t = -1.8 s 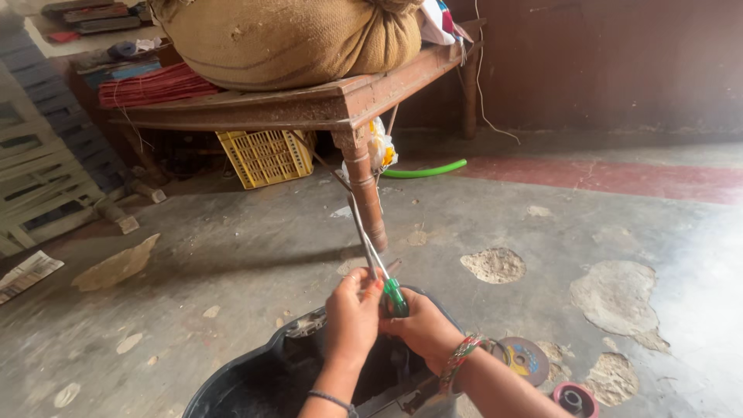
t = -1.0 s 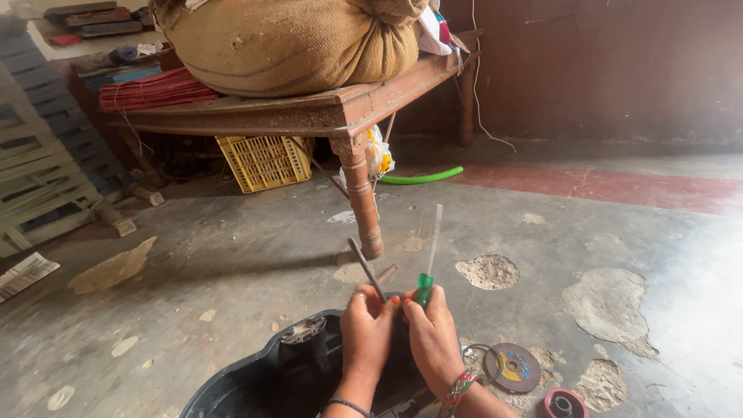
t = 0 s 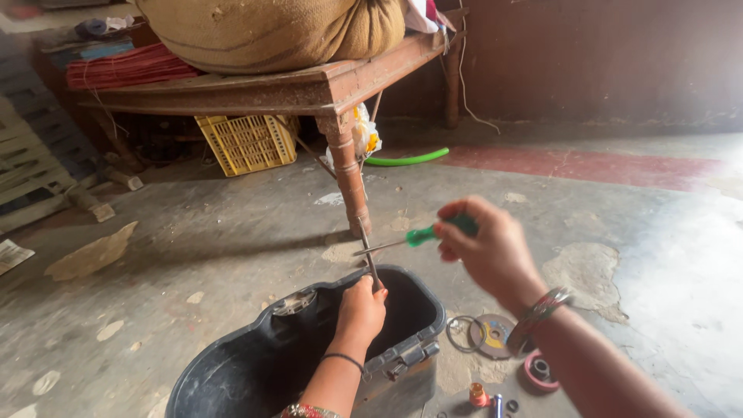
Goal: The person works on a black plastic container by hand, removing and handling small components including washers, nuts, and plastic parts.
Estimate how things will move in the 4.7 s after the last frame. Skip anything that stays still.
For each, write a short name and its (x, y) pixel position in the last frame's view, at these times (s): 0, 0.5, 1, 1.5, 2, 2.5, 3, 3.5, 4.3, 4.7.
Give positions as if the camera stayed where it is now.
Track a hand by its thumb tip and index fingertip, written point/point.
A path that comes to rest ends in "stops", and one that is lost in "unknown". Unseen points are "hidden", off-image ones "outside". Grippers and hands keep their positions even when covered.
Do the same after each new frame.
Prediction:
green-handled screwdriver: (418, 237) (409, 269) hidden hidden hidden hidden hidden hidden hidden hidden
long dark flat-tipped metal tool: (371, 267) (376, 267) (382, 267) (377, 266) (384, 265) (391, 298) (374, 281) (381, 280) (395, 269) (402, 265)
left hand: (384, 289)/(379, 291) (386, 293)/(382, 293) (388, 291)/(392, 292) (390, 293)/(384, 297) (390, 308)/(393, 301) (393, 322)/(392, 323) (387, 300)/(383, 303) (397, 296)/(389, 305) (390, 301)/(385, 306) (399, 320)/(399, 320)
right hand: (437, 225)/(440, 218) (398, 262)/(417, 245) (390, 292)/(408, 281) (396, 308)/(405, 296) (398, 306)/(405, 295) (401, 310)/(406, 297) (399, 308)/(402, 298) (402, 301)/(403, 299) (399, 298)/(402, 300) (395, 287)/(403, 291)

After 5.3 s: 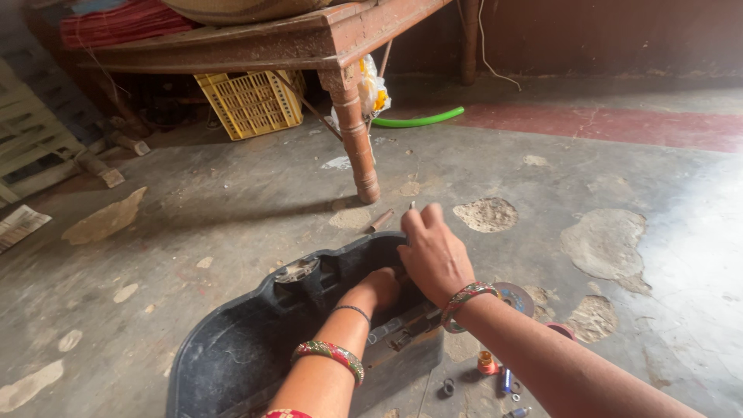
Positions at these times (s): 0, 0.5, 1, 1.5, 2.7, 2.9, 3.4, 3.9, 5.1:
long dark flat-tipped metal tool: (412, 211) (400, 225) (398, 225) (398, 234) stops
grinding disc with yellow and blue label: (513, 301) (513, 301) (513, 301) (513, 301) (504, 299) (506, 300) (511, 300) (486, 254) (322, 350)
thin black ring: hidden hidden (477, 301) (477, 301) (498, 304) (505, 301) (510, 301) (480, 234) (315, 351)
left hand: (403, 279)/(404, 277) (407, 280)/(399, 273) (405, 253)/(409, 249) (495, 373)/(505, 363) (498, 348)/(484, 315) (497, 348)/(484, 317) (496, 338)/(485, 307) (494, 305)/(466, 256) (386, 329)/(401, 322)
right hand: (401, 247)/(409, 227) (404, 232)/(405, 226) (473, 243)/(476, 238) (492, 386)/(493, 376) (507, 324)/(508, 323) (504, 324)/(503, 316) (504, 322)/(502, 309) (486, 286)/(466, 264) (425, 340)/(417, 321)

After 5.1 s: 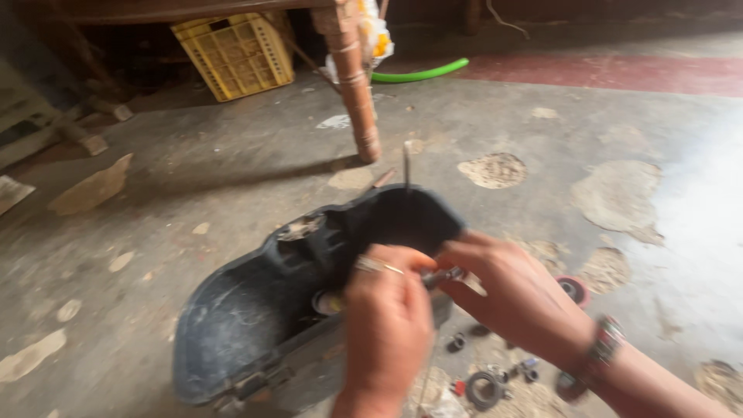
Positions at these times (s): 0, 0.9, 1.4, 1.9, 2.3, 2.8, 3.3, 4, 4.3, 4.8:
orange plastic connector: (508, 318) (508, 318) (508, 318) (508, 318) (521, 312) (551, 345) (551, 354) stops
pink plastic wheel: hidden outside outside (602, 394) stops
small silver nut: hidden (519, 282) (519, 282) (519, 282) (519, 282) (519, 282) (504, 300) (479, 329) (477, 326) (472, 335)
left hand: (407, 274)/(422, 267) (521, 387)/(524, 365) (524, 388)/(525, 370) (485, 335)/(475, 304) (519, 316)/(512, 305) (484, 311)/(491, 303) (466, 311)/(476, 310) (452, 313)/(479, 311) (437, 312)/(474, 304) (446, 314)/(471, 305)
right hand: (445, 286)/(436, 267) (570, 391)/(565, 388) outside (560, 350)/(538, 330) (560, 329)/(544, 308) (557, 324)/(544, 302) (511, 282)/(508, 282) (493, 321)/(490, 318) (507, 295)/(506, 292) (539, 292)/(521, 282)

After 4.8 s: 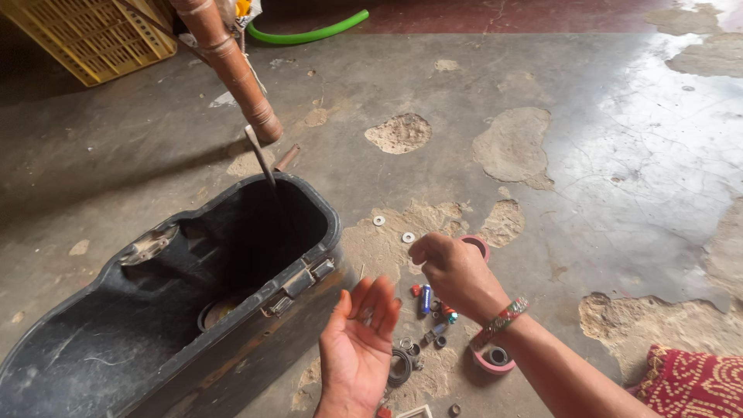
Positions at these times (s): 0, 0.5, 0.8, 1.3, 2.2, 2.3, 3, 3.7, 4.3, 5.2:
small silver nut: (367, 318) (377, 329) (388, 330) (376, 329) (348, 329) (350, 331) (354, 340) (347, 347) (364, 354) (370, 337)
small steel nut: hidden (374, 338) (384, 339) (373, 337) (347, 337) (348, 339) hidden hidden hidden hidden
dark metal nut: hidden hidden hidden hidden hidden hidden (381, 305) (354, 325) (371, 344) (369, 323)
left hand: (342, 300)/(370, 284) (328, 290)/(387, 261) (310, 296)/(400, 264) (301, 297)/(381, 260) (280, 300)/(353, 264) (285, 301)/(354, 264) (285, 314)/(353, 270) (290, 315)/(348, 283) (331, 319)/(367, 309) (339, 315)/(367, 306)
right hand: (431, 260)/(414, 252) (421, 289)/(411, 282) (424, 317)/(414, 296) (467, 323)/(454, 304) (390, 319)/(391, 318) (395, 317)/(389, 310) (379, 317)/(378, 303) (443, 274)/(427, 248) (414, 287)/(411, 290) (415, 304)/(408, 295)

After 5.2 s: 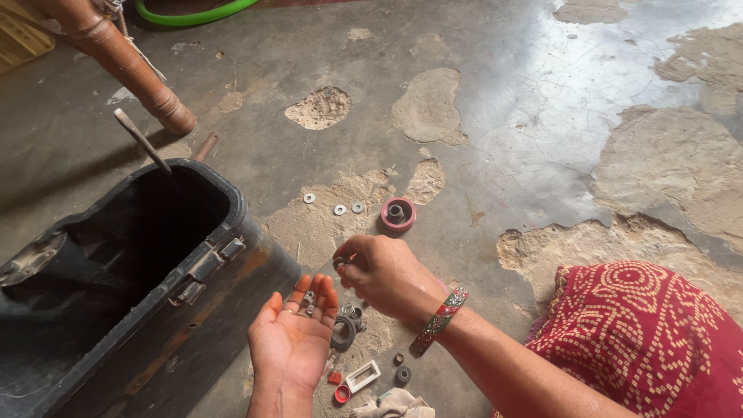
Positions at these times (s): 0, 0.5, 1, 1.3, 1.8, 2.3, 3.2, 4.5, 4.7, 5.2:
small silver nut: (309, 309) (308, 314) (321, 318) (329, 320) (320, 315) (301, 312) hidden hidden hidden hidden
dark metal nut: (309, 297) (308, 298) (306, 298) (336, 314) (325, 308) (306, 302) hidden hidden hidden hidden
large dark metal nut: (339, 264) (307, 305) (329, 316) (343, 323) (335, 315) (313, 308) hidden hidden hidden hidden
left hand: (277, 295)/(305, 281) (278, 294)/(306, 282) (295, 289)/(315, 281) (324, 299)/(340, 292) (306, 296)/(330, 288) (274, 296)/(306, 282) (314, 298)/(322, 283) (207, 273)/(221, 250) (31, 268)/(52, 236) (39, 286)/(55, 304)
right hand: (344, 268)/(339, 261) (346, 266)/(339, 258) (389, 288)/(390, 289) (400, 341)/(402, 340) (386, 307)/(376, 307) (341, 294)/(339, 292) (377, 296)/(373, 291) (239, 273)/(210, 281) (116, 266)/(83, 265) (82, 277)/(72, 277)

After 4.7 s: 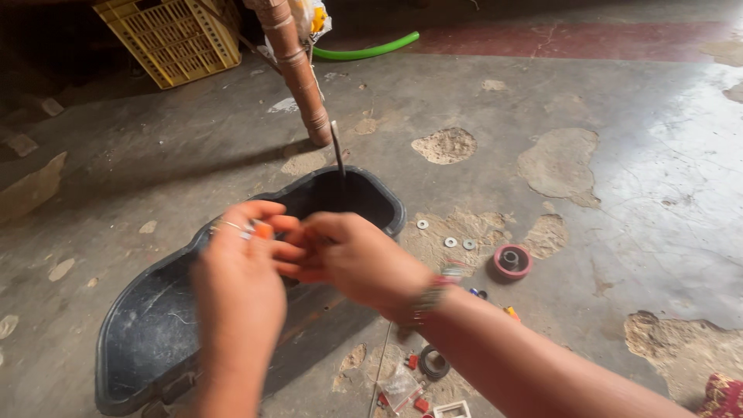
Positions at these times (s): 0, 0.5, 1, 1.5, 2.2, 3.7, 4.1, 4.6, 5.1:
bright silver washer: (450, 242) (450, 242) (450, 242) (450, 242) (450, 242) (450, 242) (450, 242) (450, 242) (438, 256)
left hand: (266, 234)/(282, 214) (231, 249)/(232, 266) (235, 254)/(243, 258) (222, 253)/(232, 265) (209, 274)/(208, 245) (444, 273)/(440, 257) (440, 271)/(437, 256) (432, 273)/(431, 261) (426, 270)/(429, 272)
right hand: (309, 247)/(285, 240) (270, 250)/(260, 248) (269, 250)/(269, 253) (272, 253)/(267, 255) (272, 257)/(267, 259) (461, 261)/(460, 253) (454, 260)/(457, 256) (454, 248)/(457, 245) (441, 261)/(435, 258)

